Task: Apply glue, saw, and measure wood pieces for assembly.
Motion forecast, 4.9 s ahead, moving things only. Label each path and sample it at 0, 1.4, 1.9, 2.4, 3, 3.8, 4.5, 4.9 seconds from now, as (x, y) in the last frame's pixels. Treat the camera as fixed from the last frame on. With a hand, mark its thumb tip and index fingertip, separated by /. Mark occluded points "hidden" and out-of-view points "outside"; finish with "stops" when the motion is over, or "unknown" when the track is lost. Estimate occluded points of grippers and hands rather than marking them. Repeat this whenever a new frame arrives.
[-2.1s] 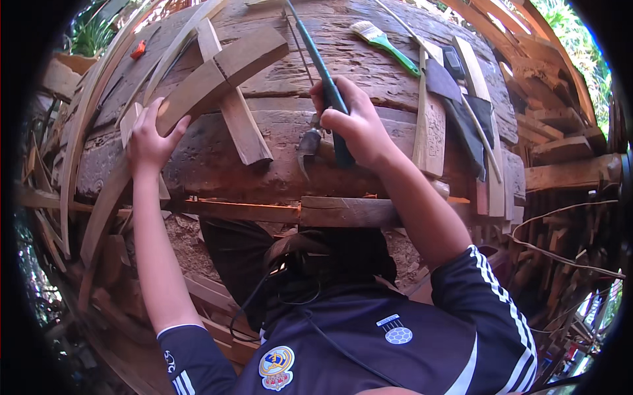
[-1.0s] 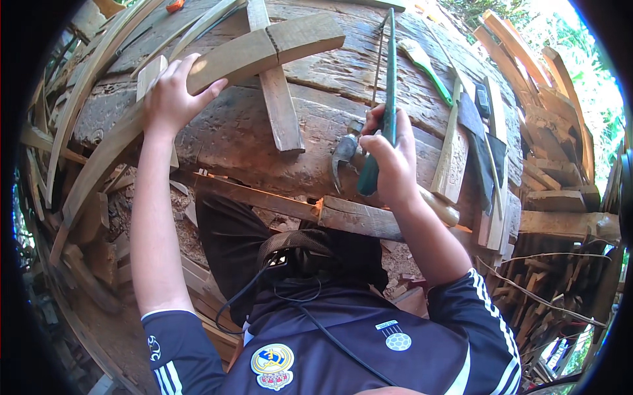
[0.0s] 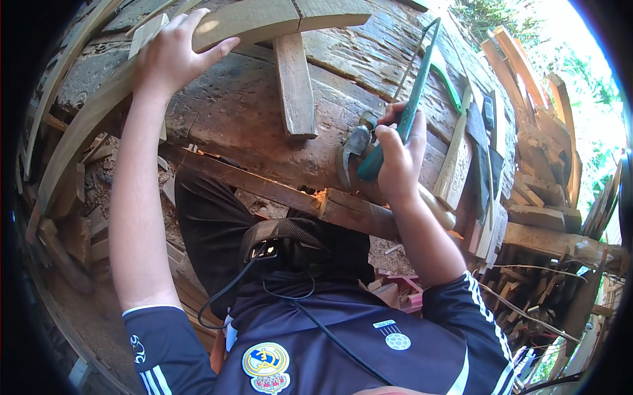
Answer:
left hand: (234, 45)/(204, 12) (252, 44)/(220, 19) (254, 43)/(220, 21) (252, 42)/(218, 22) (259, 41)/(225, 17) (254, 42)/(221, 19) (257, 44)/(220, 17) (256, 45)/(219, 13)
right hand: (381, 127)/(393, 111) (383, 115)/(387, 99) stops

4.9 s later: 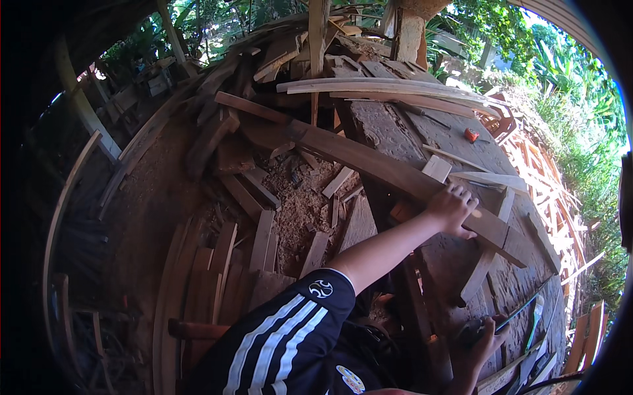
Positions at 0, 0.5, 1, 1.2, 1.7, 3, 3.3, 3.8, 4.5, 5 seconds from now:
green-framed hacksaw: (510, 316) (509, 317) (511, 318) (511, 317) (511, 315) (511, 317) (511, 318) (511, 316) (529, 305) (508, 272)
right hand: (490, 321)/(497, 317) (490, 320)/(498, 316) (490, 320)/(498, 317) (489, 320)/(497, 317) (490, 320)/(498, 316) (491, 321)/(499, 317) (491, 323)/(500, 317) (490, 324)/(499, 318) (490, 332)/(505, 320) (469, 343)/(480, 313)

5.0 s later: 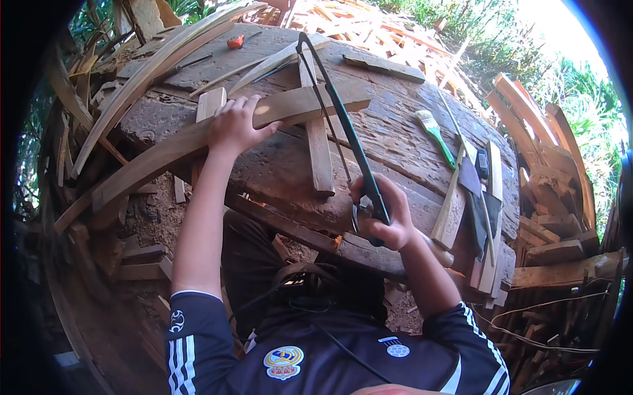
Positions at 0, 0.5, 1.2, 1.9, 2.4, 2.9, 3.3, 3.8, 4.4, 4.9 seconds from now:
green-framed hacksaw: (344, 128) (346, 131) (345, 144) (346, 145) (342, 134) (326, 96) (320, 91) (319, 85) (349, 136) (326, 83)
left hand: (278, 124)/(256, 98) (278, 124)/(254, 97) (278, 124)/(254, 97) (303, 117)/(285, 87) (314, 109)/(292, 83) (318, 110)/(295, 84) (319, 109)/(297, 86) (314, 116)/(295, 88) (313, 114)/(294, 87) (320, 117)/(301, 90)
right hand: (369, 228)/(356, 187) (372, 228)/(359, 186) (376, 232)/(361, 192) (372, 230)/(357, 193) (369, 207)/(351, 175) (343, 134)/(331, 116) (337, 135)/(344, 139) (335, 137)/(341, 150) (377, 216)/(384, 233) (342, 130)/(349, 143)

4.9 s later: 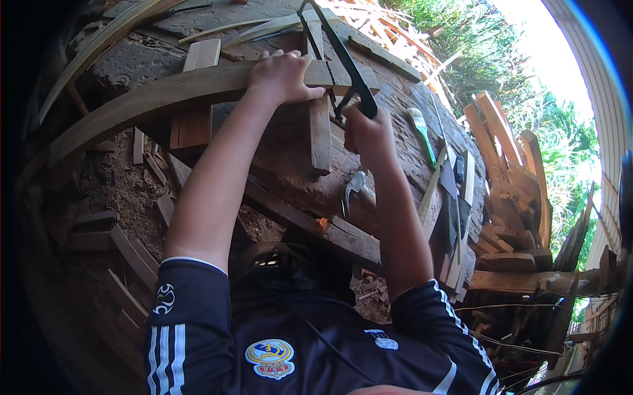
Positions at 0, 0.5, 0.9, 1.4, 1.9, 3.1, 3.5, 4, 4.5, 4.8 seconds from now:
green-framed hacksaw: (342, 59) (358, 107) (337, 55) (365, 105) (340, 56) (341, 53) (368, 125) (348, 66) (372, 120) (350, 68)
right hand: (345, 110)/(350, 125) (371, 185)/(377, 200) (345, 100)/(349, 115) (379, 174)/(389, 186) (342, 96)/(349, 109) (335, 104)/(343, 116) (379, 203)/(387, 220) (341, 101)/(348, 114) (381, 193)/(391, 207) (344, 104)/(350, 119)

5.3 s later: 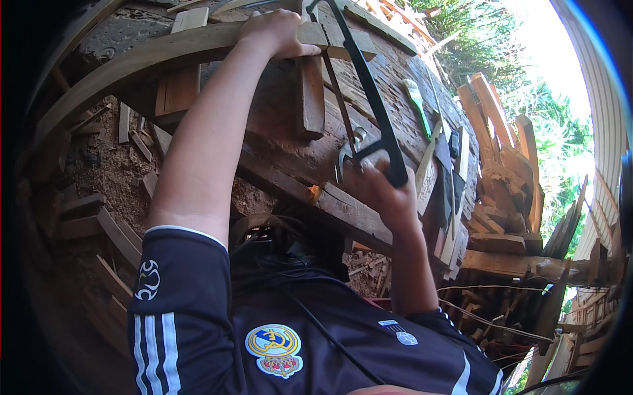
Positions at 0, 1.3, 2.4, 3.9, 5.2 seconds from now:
green-framed hacksaw: (364, 87) (349, 25) (356, 17) (375, 82) (345, 20)
left hand: (314, 50)/(297, 20) (326, 59)/(307, 27) (320, 61)/(304, 27) (323, 64)/(305, 36) (313, 63)/(295, 34)
right hand: (367, 169)/(379, 188) (350, 61)/(351, 66) (345, 60)/(344, 66) (397, 152)/(421, 133) (359, 72)/(368, 47)

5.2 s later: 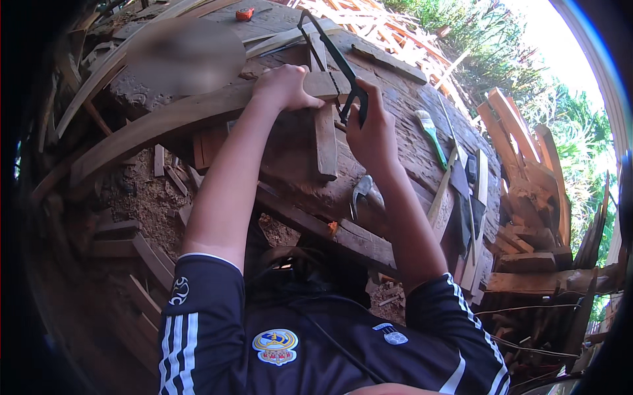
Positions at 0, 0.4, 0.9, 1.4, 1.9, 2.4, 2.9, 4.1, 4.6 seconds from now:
green-framed hacksaw: (336, 63) (356, 114) (348, 95) (340, 76) (330, 56) (365, 100) (340, 89) (352, 75) (364, 120)
left hand: (317, 106)/(299, 79) (322, 105)/(302, 78) (327, 105)/(308, 81) (325, 105)/(306, 80) (326, 107)/(308, 80) (328, 103)/(310, 79) (312, 100)/(291, 76) (315, 105)/(304, 79) (317, 107)/(312, 74)
right hand: (356, 112)/(361, 86) (383, 183)/(397, 152) (390, 133)/(383, 138) (388, 120)/(379, 128) (369, 83)/(368, 112) (414, 151)/(406, 179) (396, 142)/(384, 175) (368, 81)/(365, 116) (399, 159)/(389, 199)

